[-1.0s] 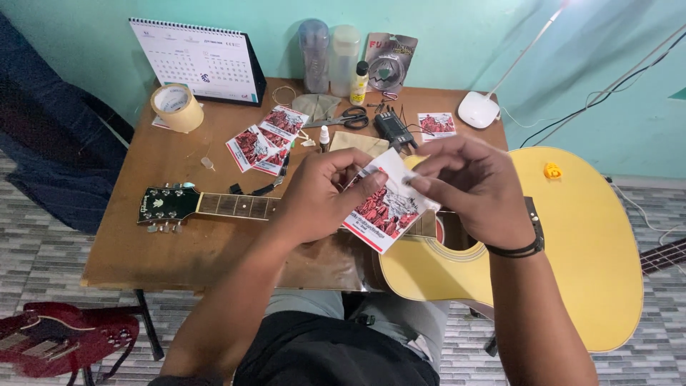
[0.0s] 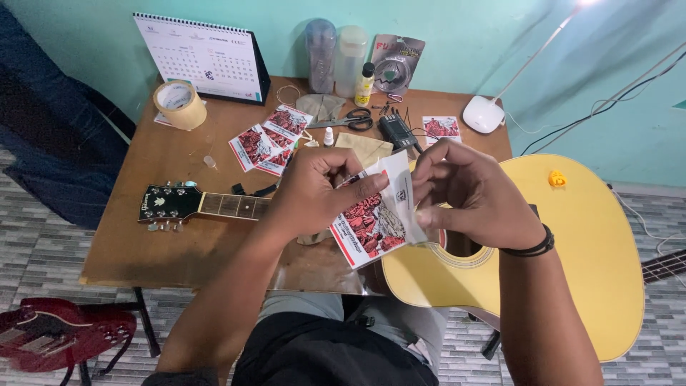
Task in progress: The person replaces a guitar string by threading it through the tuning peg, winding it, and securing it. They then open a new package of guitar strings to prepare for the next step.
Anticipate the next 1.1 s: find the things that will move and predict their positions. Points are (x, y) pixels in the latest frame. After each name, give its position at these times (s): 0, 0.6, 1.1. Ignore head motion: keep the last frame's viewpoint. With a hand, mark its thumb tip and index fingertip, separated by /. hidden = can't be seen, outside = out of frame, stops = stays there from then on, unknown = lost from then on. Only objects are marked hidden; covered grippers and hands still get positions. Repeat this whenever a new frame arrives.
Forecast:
right hand: (416, 219)/(415, 178) (408, 213)/(407, 179) (390, 193)/(388, 180)

